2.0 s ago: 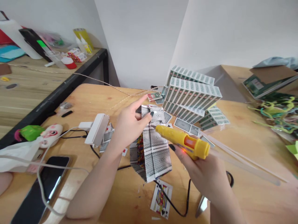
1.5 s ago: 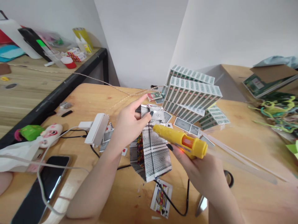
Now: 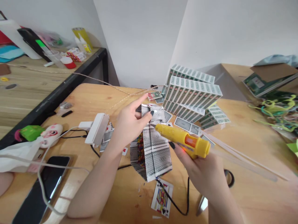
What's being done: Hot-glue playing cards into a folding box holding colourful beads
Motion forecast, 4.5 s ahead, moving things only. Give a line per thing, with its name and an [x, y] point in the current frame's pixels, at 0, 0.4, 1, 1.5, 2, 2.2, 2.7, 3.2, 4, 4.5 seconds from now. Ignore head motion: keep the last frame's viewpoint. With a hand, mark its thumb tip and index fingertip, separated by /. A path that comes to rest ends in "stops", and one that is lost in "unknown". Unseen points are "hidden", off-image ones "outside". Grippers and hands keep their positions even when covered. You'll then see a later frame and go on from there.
yellow hot glue gun: [186, 140] [190, 138] [191, 138] [212, 138] [195, 138] [195, 139] [193, 137] [195, 139] [197, 137] [200, 133]
right hand: [176, 145]/[176, 150] [177, 144]/[177, 147] [178, 143]/[176, 146] [198, 142]/[194, 144] [185, 143]/[182, 147] [185, 143]/[183, 146] [184, 142]/[181, 144] [186, 144]/[185, 147] [186, 141]/[184, 145] [199, 138]/[188, 138]

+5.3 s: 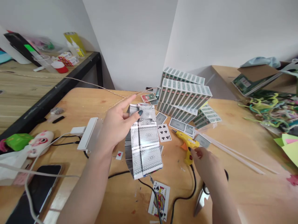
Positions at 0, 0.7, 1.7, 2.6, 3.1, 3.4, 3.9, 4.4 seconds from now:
folding playing-card box: [144, 142] [144, 145] [154, 145] [157, 147] [157, 147] [158, 147] [157, 148] [155, 148]
left hand: [140, 115]/[134, 96] [142, 116]/[138, 95] [155, 136]/[149, 107] [161, 141]/[153, 109] [161, 140]/[153, 108] [160, 139]/[153, 109] [159, 140]/[154, 110] [162, 133]/[155, 105]
right hand: [191, 148]/[193, 154] [157, 144]/[148, 132] [168, 147]/[162, 133] [172, 148]/[164, 138] [172, 147]/[165, 140] [173, 148]/[167, 142] [172, 147]/[166, 143] [170, 149]/[164, 143]

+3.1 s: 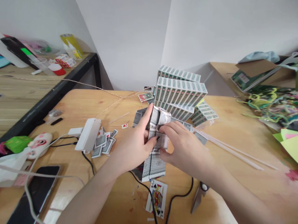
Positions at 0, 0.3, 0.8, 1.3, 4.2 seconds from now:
left hand: [155, 138]/[148, 106] [154, 137]/[148, 108] [153, 139]/[149, 109] [156, 131]/[150, 104] [113, 183]/[117, 166]
right hand: [166, 145]/[160, 138] [168, 146]/[161, 140] [166, 145]/[161, 141] [165, 147]/[159, 142] [159, 143]/[153, 133]

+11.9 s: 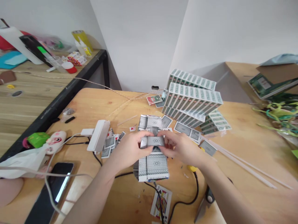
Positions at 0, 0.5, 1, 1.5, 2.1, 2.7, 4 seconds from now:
yellow hot glue gun: [196, 155] [196, 155] [196, 155] [196, 155] [196, 155] [196, 155] [194, 149]
left hand: [152, 148]/[154, 138] [150, 147]/[152, 138] [150, 147]/[150, 139] stops
right hand: [161, 148]/[157, 139] [160, 148]/[156, 137] [159, 148]/[158, 138] [158, 148]/[158, 139] [159, 148]/[158, 140] [160, 149]/[155, 140] [184, 151]/[196, 150]

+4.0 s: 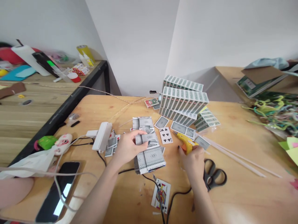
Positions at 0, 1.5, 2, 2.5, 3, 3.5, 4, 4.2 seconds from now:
yellow hot glue gun: [188, 143] [177, 138] [176, 140] [175, 144] [176, 144] [175, 145] [182, 152] [194, 147]
folding playing-card box: [148, 145] [151, 141] [152, 141] [152, 142] [153, 142] stops
left hand: [147, 142]/[146, 136] [151, 138]/[148, 131] [151, 137]/[149, 131] [150, 136]/[150, 130] [148, 137]/[151, 132] [153, 137]/[150, 132] stops
right hand: [180, 147]/[191, 146] [183, 145]/[184, 128] [181, 146]/[183, 133] [181, 148]/[185, 138] [181, 148]/[185, 139] [179, 149]/[183, 142] [184, 154]/[188, 154] [189, 152]/[199, 146]

